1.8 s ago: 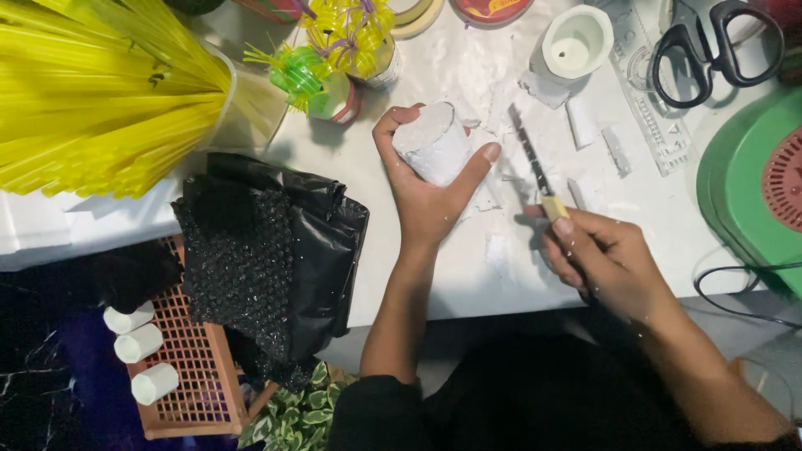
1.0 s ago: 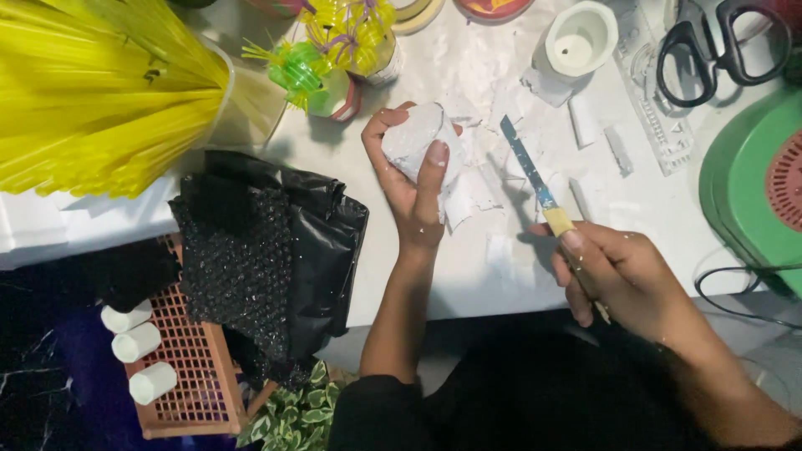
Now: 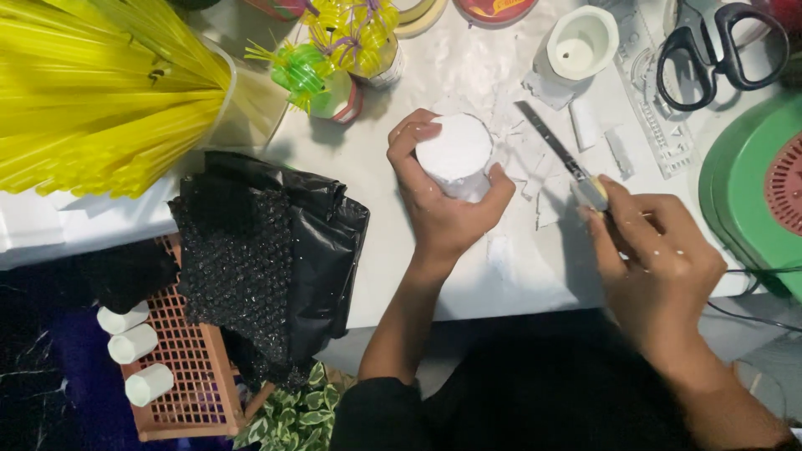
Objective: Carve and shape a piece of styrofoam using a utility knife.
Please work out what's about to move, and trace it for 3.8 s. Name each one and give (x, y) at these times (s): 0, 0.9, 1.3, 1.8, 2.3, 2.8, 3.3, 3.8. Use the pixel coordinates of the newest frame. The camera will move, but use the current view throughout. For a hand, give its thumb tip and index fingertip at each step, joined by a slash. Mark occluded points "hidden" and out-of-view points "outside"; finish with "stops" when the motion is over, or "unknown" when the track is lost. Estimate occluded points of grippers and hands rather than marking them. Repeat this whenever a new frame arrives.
white styrofoam cylinder: (455, 155) (430, 147) (422, 147) (412, 145) (411, 152) (408, 142) (429, 118) (438, 114)
yellow-handled utility knife: (586, 187) (635, 196) (628, 211) (574, 256) (518, 294) (546, 259) (532, 263) (526, 242)
left hand: (490, 169)/(431, 130) (497, 155)/(411, 121) (480, 145)/(404, 122) (439, 137)/(396, 123) (395, 163)/(377, 134) (373, 224)/(367, 121) (349, 199)/(388, 96) (351, 192)/(396, 88)
right hand: (596, 202)/(600, 182) (638, 217)/(653, 190) (633, 233)/(643, 204) (595, 284)/(584, 249) (536, 314)/(499, 301) (561, 284)/(521, 270) (552, 287)/(535, 318) (548, 266)/(537, 295)

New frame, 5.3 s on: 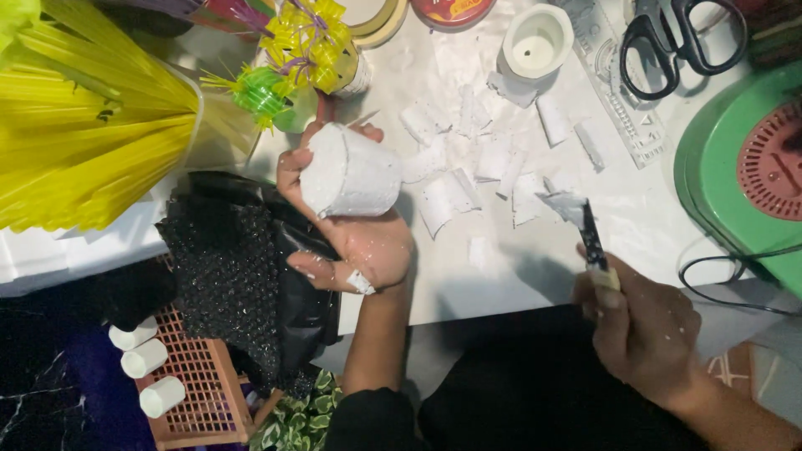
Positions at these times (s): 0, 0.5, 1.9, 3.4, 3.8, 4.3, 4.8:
white styrofoam cylinder: (351, 172) (332, 195) (544, 26) (473, 126) (437, 157) (435, 165) (442, 171)
yellow-handled utility knife: (600, 269) (540, 246) (592, 238) (611, 217) (574, 199) (530, 228) (503, 230)
left hand: (297, 255)/(312, 156) (329, 256)/(297, 182) (549, 75)/outside (469, 172)/(460, 77) (431, 185)/(425, 104) (433, 193)/(435, 127) (455, 212)/(438, 131)
right hand: (611, 289)/(593, 246) (563, 276)/(539, 251) (610, 267)/(575, 243) (613, 246)/(606, 221) (581, 224)/(556, 185) (533, 244)/(528, 236) (515, 244)/(502, 229)

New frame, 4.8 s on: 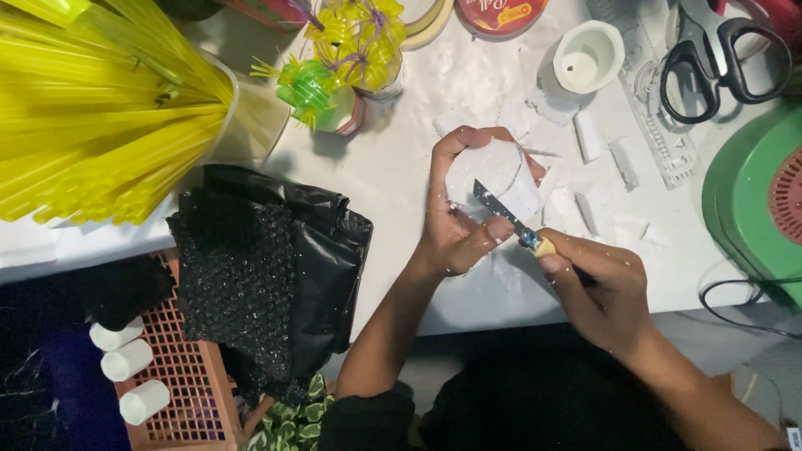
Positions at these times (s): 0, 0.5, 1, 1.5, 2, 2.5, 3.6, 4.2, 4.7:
yellow-handled utility knife: (536, 243) (534, 237) (530, 237) (535, 222) (541, 223) (548, 226) (547, 227) (554, 227) (550, 219)
left hand: (507, 225)/(487, 140) (515, 218)/(482, 141) (511, 217)/(477, 147) (510, 202)/(472, 141) (465, 215)/(463, 144) (492, 232)/(481, 136) (482, 233)/(472, 141) (484, 235)/(474, 143) (467, 213)/(467, 137)
right hand: (550, 259)/(533, 242) (542, 250)/(529, 229) (540, 249)/(526, 228) (520, 223)/(535, 212) (520, 219)/(548, 243) (524, 214)/(557, 250) (527, 209)/(551, 251) (531, 210)/(555, 248) (547, 226)/(542, 210)

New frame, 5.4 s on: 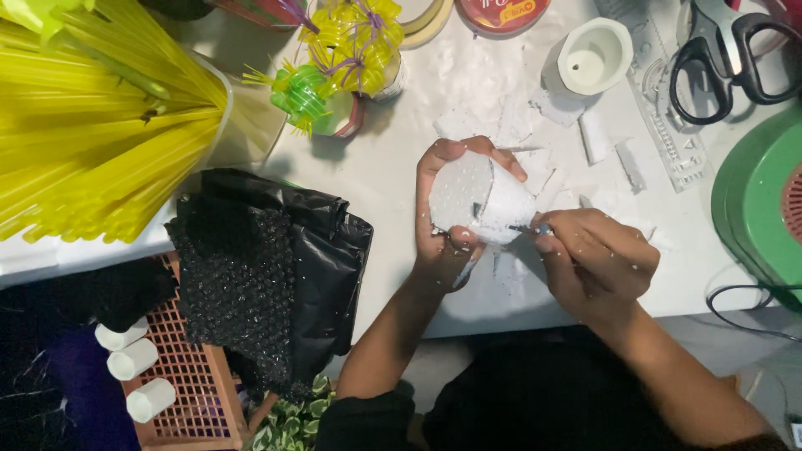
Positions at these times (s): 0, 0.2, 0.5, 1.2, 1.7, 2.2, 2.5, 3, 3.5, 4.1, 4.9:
white styrofoam cylinder: (480, 197) (483, 199) (492, 206) (491, 214) (476, 198) (456, 199) (462, 208) (456, 207) (462, 217) (454, 216) (462, 217)
yellow-handled utility knife: (541, 231) (544, 234) (551, 239) (552, 235) (536, 223) (514, 236) (519, 239) (515, 241) (521, 247) (513, 249) (519, 243)
left hand: (462, 237)/(464, 152) (465, 239)/(470, 155) (483, 246)/(479, 164) (476, 258)/(480, 173) (440, 240)/(465, 148) (423, 217)/(459, 157) (434, 226)/(466, 163) (429, 224)/(459, 161) (438, 235)/(467, 170) (424, 239)/(458, 177) (419, 253)/(459, 152)
right hand: (550, 229)/(543, 234) (555, 234)/(549, 239) (560, 234)/(550, 241) (556, 232)/(553, 239) (525, 219)/(527, 221) (509, 234)/(505, 231) (516, 237)/(514, 231) (514, 242)/(509, 232) (519, 244)/(511, 240) (514, 248)/(509, 237) (516, 246)/(509, 234)

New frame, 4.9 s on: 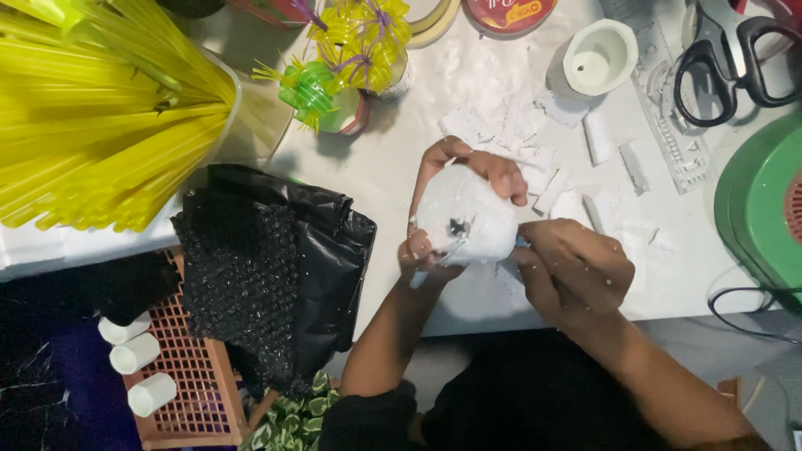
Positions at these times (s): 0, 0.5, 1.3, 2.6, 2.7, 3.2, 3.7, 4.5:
white styrofoam cylinder: (465, 214) (461, 200) (470, 207) (444, 189) (446, 184) (462, 170) (444, 168) (457, 171)
yellow-handled utility knife: (521, 241) (520, 239) (526, 232) (578, 179) (563, 192) (652, 171) (586, 208) (594, 217)
curved styrofoam slice: hidden hidden hidden (533, 154) (523, 166) hidden hidden hidden
left hand: (422, 250)/(463, 150) (396, 218)/(452, 143) (425, 221)/(460, 153) (524, 224)/(427, 142) (532, 204)/(427, 144) (498, 182)/(445, 133) (509, 187)/(423, 129) (494, 275)/(439, 124)
right hand: (518, 243)/(512, 232) (515, 238)/(516, 230) (519, 231)/(520, 221) (579, 179)/(578, 182) (562, 193)/(566, 191) (650, 169)/(655, 172) (586, 227)/(582, 196) (527, 269)/(555, 223)

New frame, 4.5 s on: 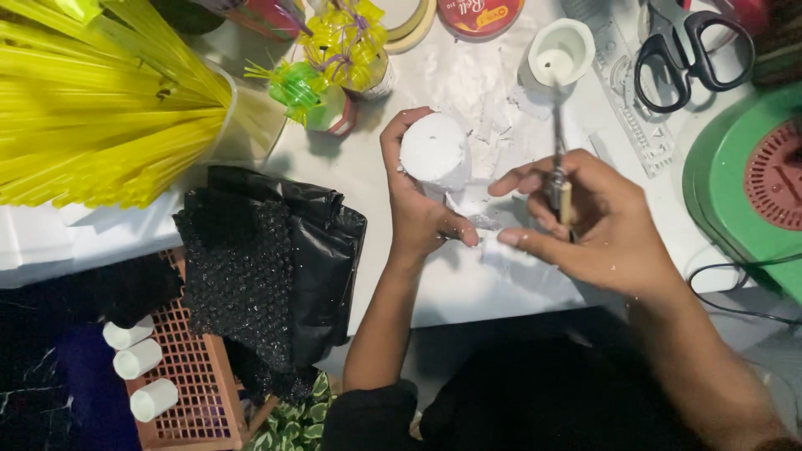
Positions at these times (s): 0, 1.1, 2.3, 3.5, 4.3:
white styrofoam cylinder: (435, 153) (407, 155) (413, 158) (481, 164) (476, 164)
yellow-handled utility knife: (561, 188) (691, 217) (687, 231) (566, 221) (584, 203)
curved styrofoam slice: hidden (641, 104) (586, 166) stops
left hand: (472, 246)/(418, 113) (387, 196)/(392, 120) (410, 193)/(397, 120) (515, 210)/(460, 130) (508, 211)/(459, 123)
right hand: (505, 242)/(527, 196) (688, 133)/(650, 124) (706, 156)/(677, 141) (573, 240)/(557, 207) (591, 220)/(577, 186)

